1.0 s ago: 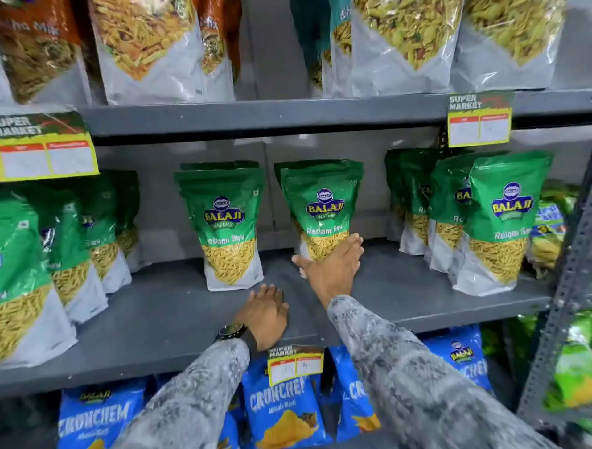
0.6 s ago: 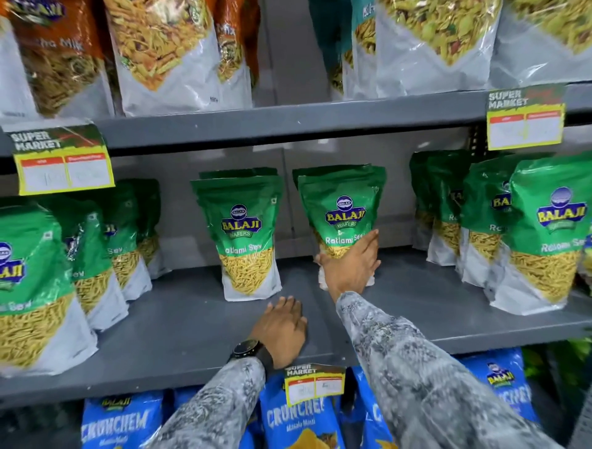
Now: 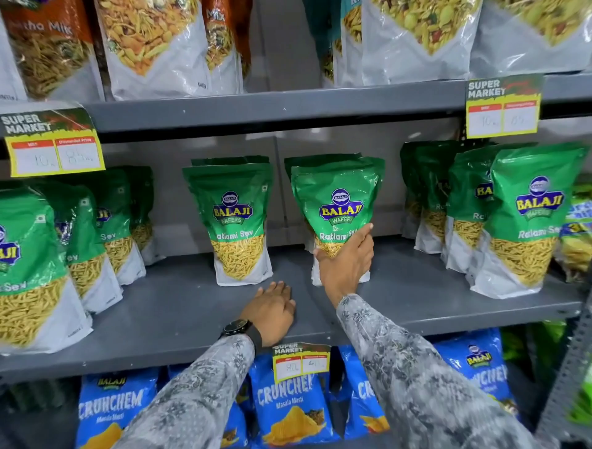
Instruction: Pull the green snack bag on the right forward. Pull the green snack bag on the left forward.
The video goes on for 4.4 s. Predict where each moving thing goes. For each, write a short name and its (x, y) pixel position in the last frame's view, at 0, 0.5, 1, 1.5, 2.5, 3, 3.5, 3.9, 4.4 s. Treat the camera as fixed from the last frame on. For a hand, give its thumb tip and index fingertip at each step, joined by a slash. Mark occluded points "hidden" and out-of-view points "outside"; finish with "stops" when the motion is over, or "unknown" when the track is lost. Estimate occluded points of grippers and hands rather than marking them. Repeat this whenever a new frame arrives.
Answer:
green Balaji snack bag: (339, 218) (351, 227) (357, 233) (358, 237) stops
green Balaji snack bag: (234, 223) (234, 223) (234, 223) (234, 223) (233, 222) (228, 232) (219, 255) (211, 258) (212, 258)
left hand: (291, 299)/(288, 284) (291, 300)/(287, 286) (291, 300)/(287, 285) (261, 297)/(257, 279) (187, 297)/(187, 285) stops
right hand: (316, 250)/(372, 230) (324, 265)/(389, 240) (330, 270)/(398, 245) (310, 251)/(388, 219) (198, 248)/(264, 230) (198, 262)/(262, 238) (183, 293)/(261, 259) (169, 303)/(261, 261) (174, 312)/(258, 265)

